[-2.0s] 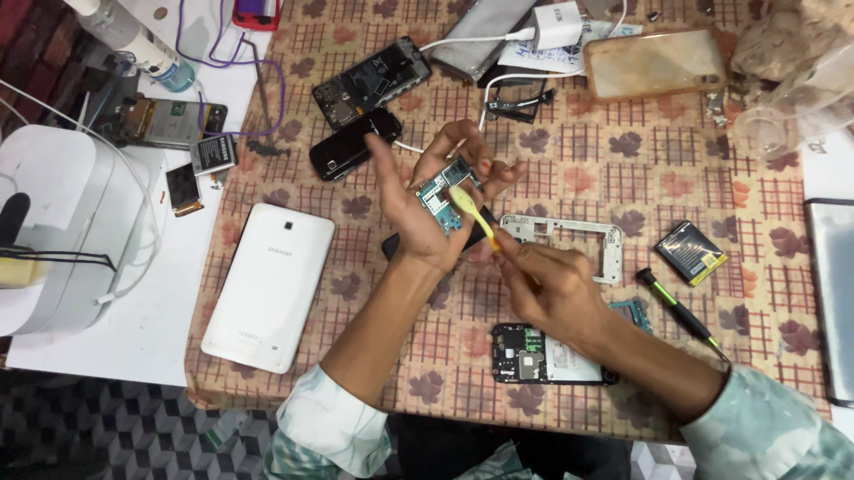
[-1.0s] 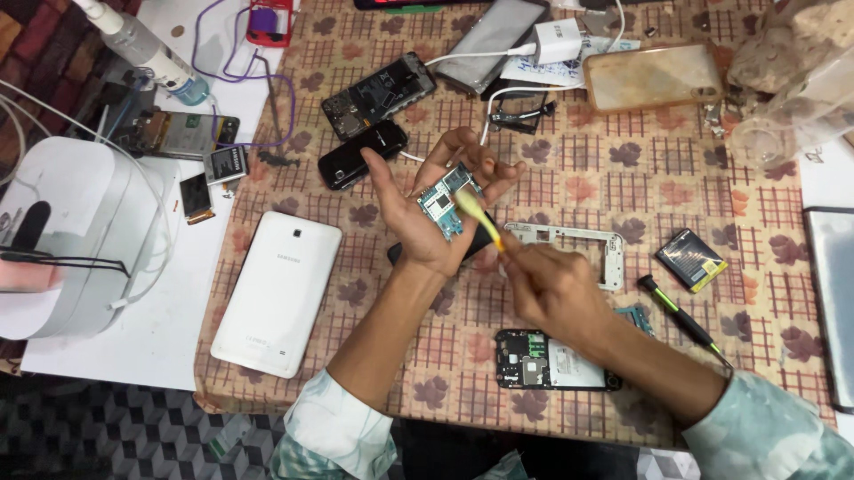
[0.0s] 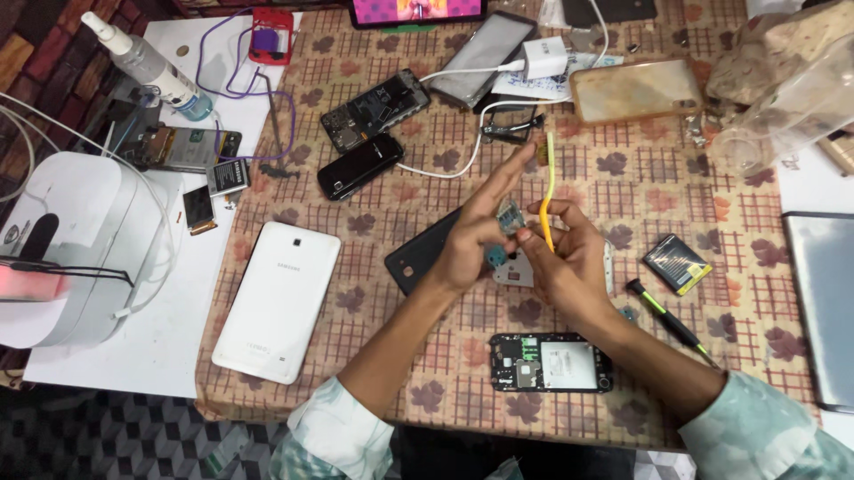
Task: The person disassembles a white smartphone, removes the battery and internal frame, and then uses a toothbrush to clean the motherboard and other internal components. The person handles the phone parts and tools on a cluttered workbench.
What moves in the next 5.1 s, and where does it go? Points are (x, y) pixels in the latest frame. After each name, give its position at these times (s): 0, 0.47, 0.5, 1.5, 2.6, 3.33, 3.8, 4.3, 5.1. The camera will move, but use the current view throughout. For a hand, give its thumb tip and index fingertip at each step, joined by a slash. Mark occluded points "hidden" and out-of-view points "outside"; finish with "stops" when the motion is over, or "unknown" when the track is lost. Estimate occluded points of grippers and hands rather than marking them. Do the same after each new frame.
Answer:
small blue-green phone motherboard: (506, 229) (501, 244) (499, 242) (440, 216) (459, 214) stops
yellow and orange toothbrush: (544, 213) (537, 214) (541, 213) (482, 262) (506, 231) (497, 249) stops
left hand: (501, 234)/(525, 144) (480, 202)/(509, 158) (473, 195)/(504, 157) (358, 175)/(462, 169) (375, 171)/(474, 186) (373, 167)/(469, 179) (378, 167)/(475, 181) stops
right hand: (526, 230)/(529, 211) (516, 237)/(505, 240) (516, 237)/(506, 240) (499, 267)/(494, 261) (509, 246)/(515, 222) (508, 251)/(509, 228) (506, 254)/(511, 234) (507, 258)/(515, 244) (503, 260)/(513, 249)

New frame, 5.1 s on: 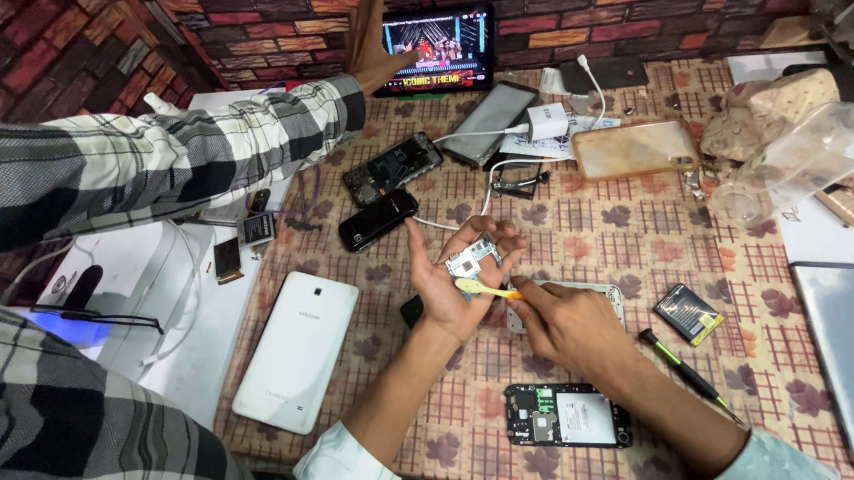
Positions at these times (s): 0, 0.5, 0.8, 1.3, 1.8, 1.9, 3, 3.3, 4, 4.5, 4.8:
yellow and orange toothbrush: (508, 293) (512, 288) (533, 271) (525, 274) (529, 280) (530, 276) (520, 282) (507, 295) (509, 300) (570, 300) (522, 320)
left hand: (402, 220)/(485, 232) (399, 222)/(485, 232) (394, 224)/(486, 227) (391, 222)/(494, 220) (388, 220)/(491, 218) (388, 220)/(493, 218) (399, 223)/(501, 232) (413, 230)/(514, 247) (403, 241)/(482, 245) (401, 231)/(489, 245) (398, 232)/(491, 249)
right hand: (514, 306)/(523, 296) (519, 301)/(522, 289) (537, 289)/(533, 269) (533, 287)/(529, 266) (536, 291)/(529, 273) (532, 289)/(529, 270) (537, 280)/(541, 271) (525, 294)/(524, 284) (514, 308)/(515, 308) (549, 288)/(562, 311) (529, 331)/(543, 322)

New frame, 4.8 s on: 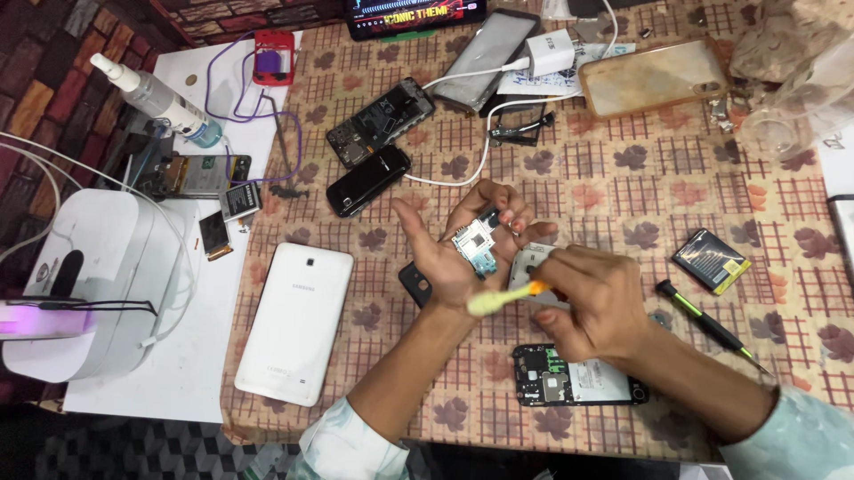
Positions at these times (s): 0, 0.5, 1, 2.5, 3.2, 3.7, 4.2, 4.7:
small blue-green phone motherboard: (476, 243) (468, 241) (467, 249) (458, 246) (488, 250) (483, 248) (493, 257) (497, 252)
yellow and orange toothbrush: (530, 289) (523, 284) (496, 282) (576, 283) (516, 278) (511, 284) (512, 288) (502, 307)
left hand: (386, 202)/(491, 215) (384, 212)/(479, 232) (374, 208)/(462, 243) (357, 200)/(470, 207) (386, 207)/(520, 230) (388, 216)/(527, 210) (421, 244)/(548, 183) (426, 235)/(537, 161)
right hand: (537, 301)/(553, 289) (533, 293)/(549, 290) (526, 303)/(506, 280) (552, 273)/(569, 280) (520, 294)/(515, 306) (513, 301)/(511, 311) (517, 298)/(509, 308) (517, 302)/(506, 316)

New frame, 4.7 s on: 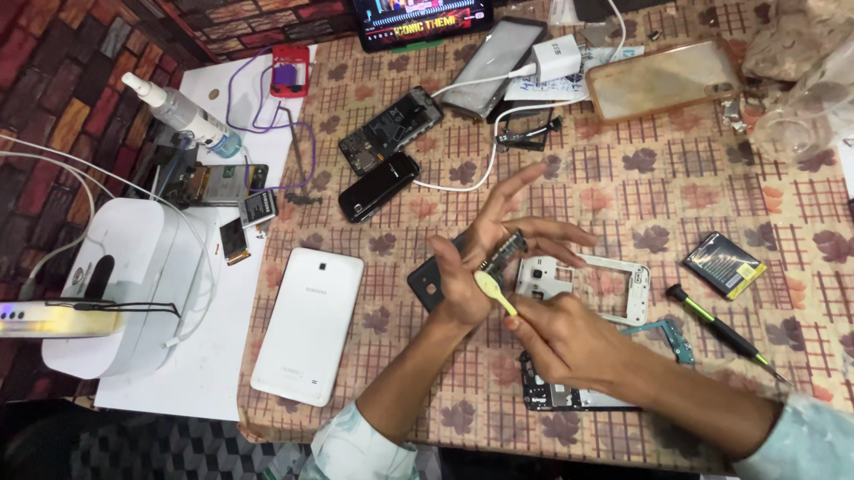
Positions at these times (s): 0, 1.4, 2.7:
small blue-green phone motherboard: (502, 256) (484, 251) (502, 261)
yellow and orange toothbrush: (511, 311) (525, 279) (525, 288)
left hand: (431, 239)/(543, 167) (403, 194)/(551, 161) (489, 260)/(552, 168)
right hand: (526, 306)/(516, 320) (522, 288)/(524, 306) (539, 284)/(525, 278)

